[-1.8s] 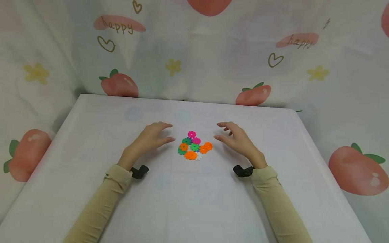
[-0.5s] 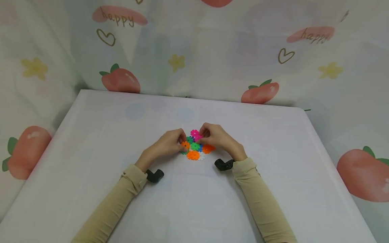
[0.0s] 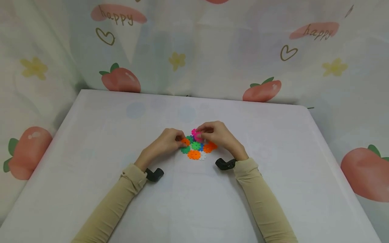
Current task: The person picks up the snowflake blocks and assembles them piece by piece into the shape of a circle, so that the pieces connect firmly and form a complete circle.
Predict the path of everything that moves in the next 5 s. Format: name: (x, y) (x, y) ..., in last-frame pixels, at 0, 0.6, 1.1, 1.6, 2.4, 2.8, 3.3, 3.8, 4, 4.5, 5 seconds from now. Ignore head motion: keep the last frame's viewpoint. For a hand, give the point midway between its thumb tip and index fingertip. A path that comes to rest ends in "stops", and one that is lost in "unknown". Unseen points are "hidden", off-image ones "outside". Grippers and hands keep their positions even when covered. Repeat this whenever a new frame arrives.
orange snowflake block: (185, 142) (186, 130) (184, 128) (186, 130) (187, 129) (188, 132) (183, 133) (179, 133) (179, 133) (182, 129) (182, 129)
pink snowflake block: (199, 136) (195, 131) (193, 129) (193, 132) (193, 132) (194, 133) (188, 131) (184, 127) (185, 127) (188, 128) (188, 129)
light green snowflake block: (196, 146) (196, 146) (196, 146) (196, 146) (196, 146) (196, 146) (196, 146) (196, 146) (194, 145) (198, 129) (197, 128)
left hand: (194, 144) (192, 132) (191, 130) (192, 132) (194, 131) (197, 133) (192, 128) stops
right hand: (205, 134) (202, 130) (202, 132) (203, 133) (202, 132) (202, 135) (203, 134) (204, 144) (204, 145) (206, 132) (205, 130)

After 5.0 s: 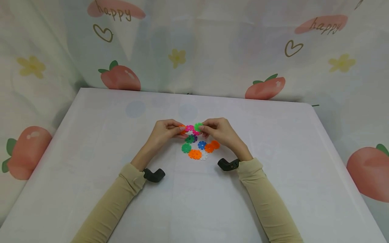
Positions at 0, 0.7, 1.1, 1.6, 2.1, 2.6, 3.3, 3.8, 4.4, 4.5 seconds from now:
orange snowflake block: (182, 128) (182, 130) (183, 130) (183, 131) (182, 131) (182, 132) (178, 144) (171, 144) stops
pink snowflake block: (189, 128) (189, 130) (188, 130) (189, 131) (188, 132) (188, 131) (182, 139) (177, 139) stops
light green snowflake block: (198, 127) (197, 127) (196, 126) (196, 128) (195, 128) (194, 128) (187, 133) (181, 134) stops
right hand: (206, 129) (205, 130) (204, 129) (203, 130) (202, 129) (201, 129) (197, 135) (198, 131) (197, 137) (198, 136)

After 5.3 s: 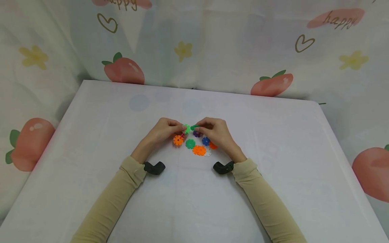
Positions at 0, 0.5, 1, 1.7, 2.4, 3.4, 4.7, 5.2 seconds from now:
purple snowflake block: (197, 134) (197, 134) (197, 134) hidden hidden (199, 131) (198, 126) (198, 127)

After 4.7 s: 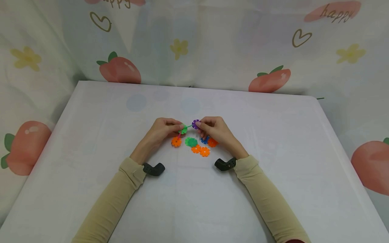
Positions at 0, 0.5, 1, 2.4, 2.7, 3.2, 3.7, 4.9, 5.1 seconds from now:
orange snowflake block: (176, 142) (175, 142) (174, 142) (174, 152) stops
pink snowflake block: (179, 135) (179, 136) hidden (175, 145) stops
light green snowflake block: (184, 130) (183, 131) (182, 131) (177, 138) stops
dark green snowflake block: (189, 126) (188, 128) (188, 128) (182, 133) stops
purple snowflake block: (196, 124) (196, 126) (195, 126) (188, 129) (184, 126) (184, 126) (186, 128) stops
right hand: (203, 127) (202, 128) (201, 128) (203, 125) (210, 121) (209, 125) (203, 126) (200, 127) (199, 128)

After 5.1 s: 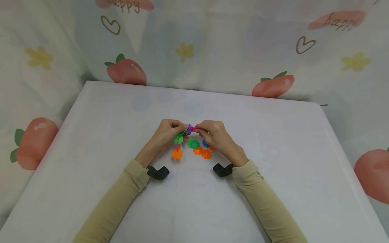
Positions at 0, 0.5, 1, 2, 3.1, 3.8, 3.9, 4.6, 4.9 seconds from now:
orange snowflake block: (177, 154) (183, 158) (182, 156) (184, 157) (182, 159) (179, 163) stops
pink snowflake block: (177, 146) (182, 151) (179, 150) (181, 151) (180, 152) (175, 156) stops
light green snowflake block: (179, 139) (181, 143) (176, 143) (178, 144) (178, 145) (172, 150) stops
dark green snowflake block: (184, 134) (186, 137) (179, 136) (180, 137) (182, 138) (174, 143) stops
purple snowflake block: (190, 130) (190, 133) (183, 131) (183, 132) (185, 134) (176, 137) stops
pink snowflake block: (196, 128) (197, 130) (187, 126) (187, 127) (190, 130) (182, 132) stops
teal green snowflake block: (194, 144) (194, 144) (194, 144) (199, 126) (197, 129) (189, 129) stops
light green snowflake block: (190, 144) (190, 144) (190, 144) (190, 144) (190, 144) (190, 144) (192, 145) (198, 129) (196, 129)
right hand: (202, 130) (204, 131) (204, 139) (206, 126) (205, 128) (202, 141) (199, 146) (207, 131) (206, 131)

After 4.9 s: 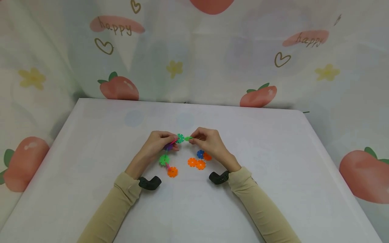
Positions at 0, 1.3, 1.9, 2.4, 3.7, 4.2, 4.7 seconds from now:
orange snowflake block: (173, 172) (181, 176) (181, 174) (181, 173) (191, 168) stops
pink snowflake block: (168, 167) (175, 172) (175, 170) (174, 169) (184, 166) stops
light green snowflake block: (164, 160) (171, 166) (169, 165) (169, 165) (177, 164) stops
dark green snowflake block: (166, 153) (170, 158) (167, 159) (167, 158) (173, 158) stops
light green snowflake block: (188, 138) (187, 140) (182, 138) stops
orange snowflake block: (207, 157) (207, 157) (207, 157) (207, 157) (205, 147) (196, 137) (189, 135)
right hand: (197, 140) (195, 141) (201, 139) (206, 141) (213, 146) (205, 136) (199, 134)

